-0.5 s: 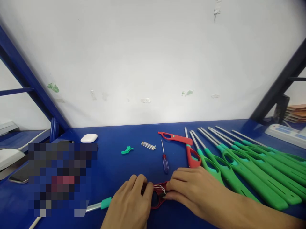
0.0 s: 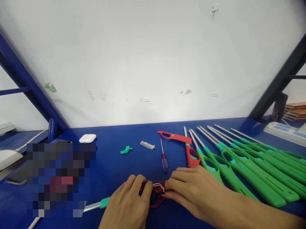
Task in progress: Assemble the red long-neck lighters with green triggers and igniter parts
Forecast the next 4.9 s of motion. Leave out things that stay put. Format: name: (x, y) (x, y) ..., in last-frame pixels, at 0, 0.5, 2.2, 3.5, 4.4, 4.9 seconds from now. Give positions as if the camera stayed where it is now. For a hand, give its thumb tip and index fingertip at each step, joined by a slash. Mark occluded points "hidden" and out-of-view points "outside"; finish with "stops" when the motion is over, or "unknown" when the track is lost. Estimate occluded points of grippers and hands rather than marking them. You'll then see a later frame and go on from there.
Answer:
green plastic trigger: (126, 151) (127, 149) (154, 192) stops
left hand: (135, 194)/(149, 191) (124, 150)/(129, 143) (136, 197)/(150, 186) (133, 193)/(152, 183) (134, 194)/(153, 182) (132, 191)/(152, 182)
right hand: (164, 194)/(166, 194) (164, 195)/(165, 195) (164, 192)/(168, 194) (167, 192)/(169, 195) (168, 191)/(170, 194) (169, 191)/(169, 192)

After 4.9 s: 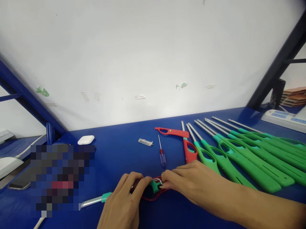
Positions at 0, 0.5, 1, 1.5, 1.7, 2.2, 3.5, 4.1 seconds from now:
left hand: (132, 188)/(150, 178) (131, 189)/(151, 179) (131, 189)/(151, 177) (134, 189)/(151, 179) (135, 188)/(152, 178) (135, 187)/(150, 179) (147, 190)/(153, 181) (146, 190)/(152, 181)
right hand: (167, 185)/(168, 187) (170, 184)/(166, 185) (169, 184)/(168, 185) (170, 184)/(169, 186) (170, 182)/(169, 185) (169, 185)/(166, 185) (167, 186)/(168, 189) (160, 188)/(166, 190)

